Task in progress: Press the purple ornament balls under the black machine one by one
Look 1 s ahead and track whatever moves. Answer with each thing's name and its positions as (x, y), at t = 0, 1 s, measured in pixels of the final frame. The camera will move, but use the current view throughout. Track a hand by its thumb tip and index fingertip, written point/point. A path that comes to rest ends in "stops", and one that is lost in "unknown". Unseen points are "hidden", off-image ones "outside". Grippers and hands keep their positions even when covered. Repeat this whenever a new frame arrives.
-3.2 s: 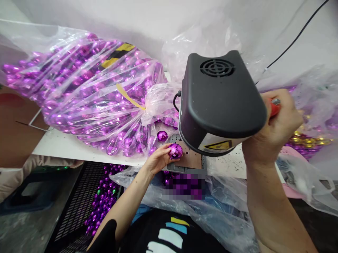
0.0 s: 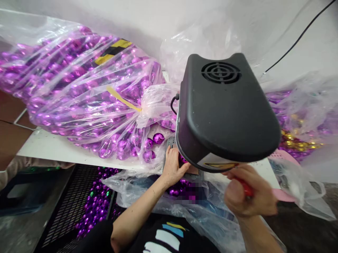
red-handled machine lever: (243, 186) (291, 134)
left hand: (190, 162)/(187, 152) (167, 143)/(161, 128)
right hand: (224, 171)/(222, 167) (268, 116)/(249, 123)

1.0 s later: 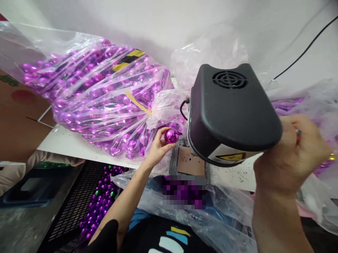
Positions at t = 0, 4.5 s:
left hand: (175, 144)/(170, 129) (157, 158)/(162, 149)
right hand: (275, 118)/(257, 125) (285, 129)/(261, 126)

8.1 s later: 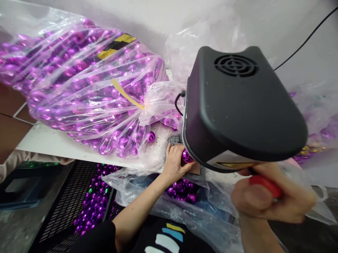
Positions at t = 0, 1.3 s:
purple ornament ball: (151, 137) (168, 152)
left hand: (193, 161)/(189, 148) (163, 147)/(170, 145)

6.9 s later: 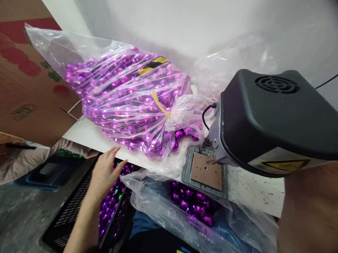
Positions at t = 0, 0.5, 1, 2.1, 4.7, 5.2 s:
purple ornament ball: (174, 145) (176, 144) (150, 144) (205, 163) (209, 167) hidden
left hand: (127, 161)/(121, 149) (176, 148)/(179, 137) (145, 140)/(147, 134) (211, 170)/(207, 158) (217, 175)/(213, 160) (204, 203)/(208, 172)

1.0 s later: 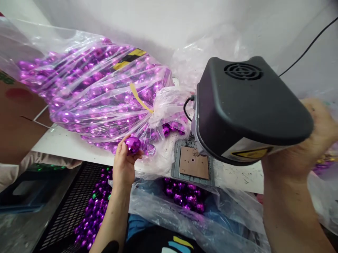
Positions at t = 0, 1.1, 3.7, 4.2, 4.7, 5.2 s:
purple ornament ball: (133, 145) (192, 156) (196, 159) hidden hidden hidden
purple ornament ball: (166, 129) (166, 129) (166, 129) (166, 129) (167, 132) (186, 151)
left hand: (126, 142)/(129, 135) (198, 162)/(194, 151) (204, 166)/(199, 152) (193, 195)/(194, 165) (171, 137)/(169, 126) (191, 154)/(188, 147)
right hand: (295, 102)/(272, 116) (310, 99)/(273, 115) unknown

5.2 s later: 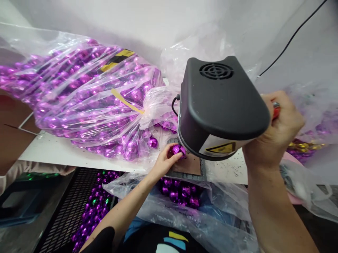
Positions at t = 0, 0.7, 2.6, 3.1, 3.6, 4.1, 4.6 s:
red-handled machine lever: (275, 111) (276, 112) (240, 180) (251, 168) (267, 150) (284, 126) (276, 110)
purple ornament ball: (177, 150) (188, 157) (187, 157) (187, 157) hidden hidden hidden
purple ornament ball: (153, 143) (153, 143) (153, 143) (153, 143) (161, 147) (173, 153) (182, 154)
left hand: (182, 153)/(179, 146) (193, 163)/(193, 153) (194, 163)/(192, 154) (191, 162)/(188, 149) (162, 153)/(166, 144) (174, 155)/(172, 146) (185, 157)/(184, 149)
right hand: (262, 96)/(249, 112) (256, 97)/(247, 110) (226, 171)/(225, 173) unknown

